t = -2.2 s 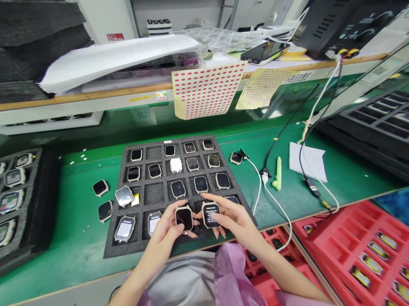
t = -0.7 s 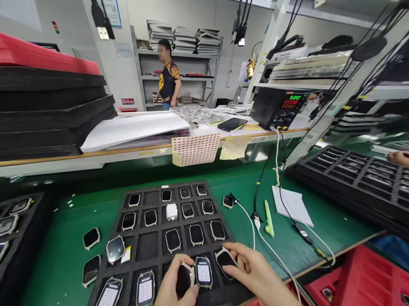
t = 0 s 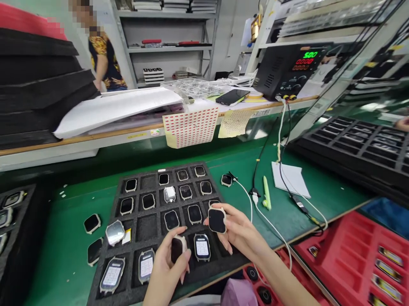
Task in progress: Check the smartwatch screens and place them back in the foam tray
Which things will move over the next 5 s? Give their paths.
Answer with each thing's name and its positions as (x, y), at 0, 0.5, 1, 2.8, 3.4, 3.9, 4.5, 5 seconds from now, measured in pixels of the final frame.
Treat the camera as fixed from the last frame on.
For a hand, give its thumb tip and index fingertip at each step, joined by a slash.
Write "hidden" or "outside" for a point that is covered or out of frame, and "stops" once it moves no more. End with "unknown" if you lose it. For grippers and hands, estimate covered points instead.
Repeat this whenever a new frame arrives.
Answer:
square smartwatch with silver case: (217, 220) (218, 231) (212, 236) (214, 237) (209, 230) (212, 237) (213, 241) (217, 236)
left hand: (190, 243)/(184, 227) (194, 252)/(188, 235) (192, 255)/(188, 237) unknown
right hand: (224, 218)/(212, 204) (225, 228)/(208, 214) (218, 238)/(204, 220) (219, 240)/(207, 221) (214, 233)/(203, 213) (212, 236)/(201, 212) (214, 239)/(202, 214) (221, 236)/(208, 216)

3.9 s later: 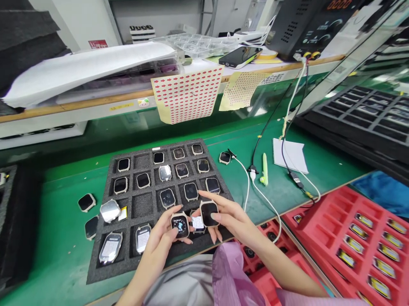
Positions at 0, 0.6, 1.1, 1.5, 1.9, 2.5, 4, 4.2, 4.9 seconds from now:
square smartwatch with silver case: (180, 225) (179, 229) (177, 227) (175, 225) (174, 228) (171, 229) (182, 220) (185, 222) (185, 223)
left hand: (176, 225)/(181, 206) (184, 225)/(185, 209) (190, 236)/(180, 206) (188, 225)/(181, 211) (185, 230)/(182, 215) (181, 226)/(178, 213) (183, 220)/(183, 199) (184, 221)/(186, 201) (183, 224)/(186, 204)
right hand: (211, 213)/(199, 189) (212, 216)/(201, 191) (220, 213)/(207, 193) (217, 212)/(202, 193) (215, 217)/(201, 198) (215, 218)/(202, 197) (217, 208)/(204, 193) (214, 210)/(203, 190) (210, 216)/(201, 192)

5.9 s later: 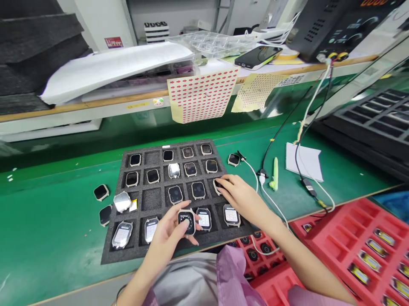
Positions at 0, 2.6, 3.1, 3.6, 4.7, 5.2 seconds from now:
square smartwatch with silver case: (219, 186) (210, 201) (221, 194) (216, 195) (215, 201) (220, 189)
right hand: (220, 187)/(214, 182) (219, 214)/(198, 188) (229, 193)/(212, 179) (225, 192)/(207, 179) (214, 204)/(207, 180) (220, 194)/(214, 175)

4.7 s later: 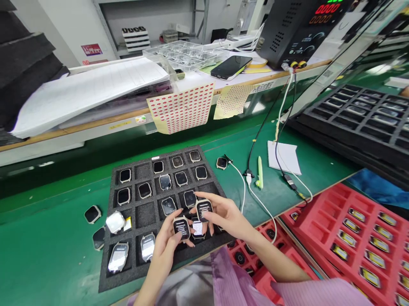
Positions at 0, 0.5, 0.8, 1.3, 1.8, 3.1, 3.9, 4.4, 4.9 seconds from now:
square smartwatch with silver case: (181, 228) (181, 229) (179, 229) (178, 230) (177, 236) (173, 236) stops
square smartwatch with silver case: (204, 210) (209, 195) (207, 193) (205, 191) stops
square smartwatch with silver case: (190, 198) (190, 198) (190, 198) (188, 199) (190, 187) (181, 178) (179, 185) (183, 190) (183, 188)
square smartwatch with silver case: (169, 206) (169, 206) (169, 206) (169, 206) (169, 206) (160, 186) (162, 193) (161, 201) (163, 198)
left hand: (181, 229)/(181, 210) (181, 228)/(181, 211) (182, 228)/(180, 212) (180, 229)/(178, 213) (187, 246)/(178, 216) (167, 183)/(167, 173) (168, 195)/(170, 180) (172, 196)/(168, 189) (173, 194)/(171, 184)
right hand: (203, 215)/(195, 191) (209, 201)/(203, 183) (206, 200)/(198, 187) (186, 203)/(185, 197) (186, 186)/(179, 177) (184, 174)/(173, 167) (182, 181)/(171, 174) (190, 192)/(173, 181) (187, 186)/(174, 178)

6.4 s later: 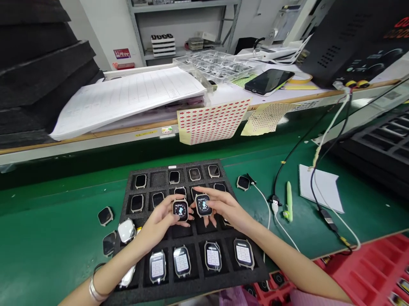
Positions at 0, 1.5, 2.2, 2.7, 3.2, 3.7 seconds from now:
square smartwatch with silver case: (203, 205) (202, 202) (199, 204) (190, 207) (180, 200) (186, 196)
square smartwatch with silver case: (180, 211) (182, 213) (180, 223) stops
smartwatch with dangling yellow battery: (127, 230) (127, 230) (127, 226) (127, 230) (147, 194) (160, 194)
left hand: (181, 213)/(186, 196) (190, 221)/(187, 203) (130, 218)/(129, 217) (130, 230)/(126, 222) (150, 191)/(156, 186) (169, 196)/(166, 183)
right hand: (205, 202)/(194, 188) (207, 199)/(196, 185) (203, 201)/(193, 187) (194, 204)/(185, 191) (185, 198)/(173, 182) (191, 195)/(180, 180)

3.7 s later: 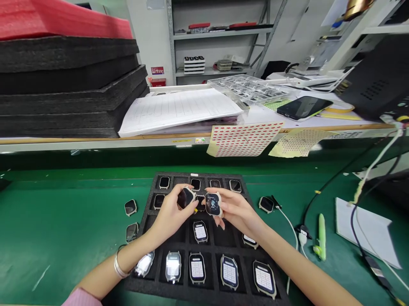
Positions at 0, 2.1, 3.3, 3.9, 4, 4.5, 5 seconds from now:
square smartwatch with silver case: (213, 204) (217, 207) (222, 214) (221, 217) (223, 220) (221, 230) (221, 231)
smartwatch with dangling yellow battery: (185, 198) (190, 207) (198, 210) (196, 213) (194, 215) (186, 222) (173, 223)
left hand: (195, 201)/(193, 189) (202, 215)/(201, 194) (199, 217)/(203, 199) (198, 216)/(201, 201) (197, 216)/(200, 203) (192, 220)/(193, 211) (184, 231)/(180, 210)
right hand: (219, 203)/(207, 189) (219, 206)/(209, 196) (226, 211)/(217, 193) (224, 231)/(216, 196) (224, 232)/(215, 202) (224, 240)/(213, 217) (237, 207)/(234, 201)

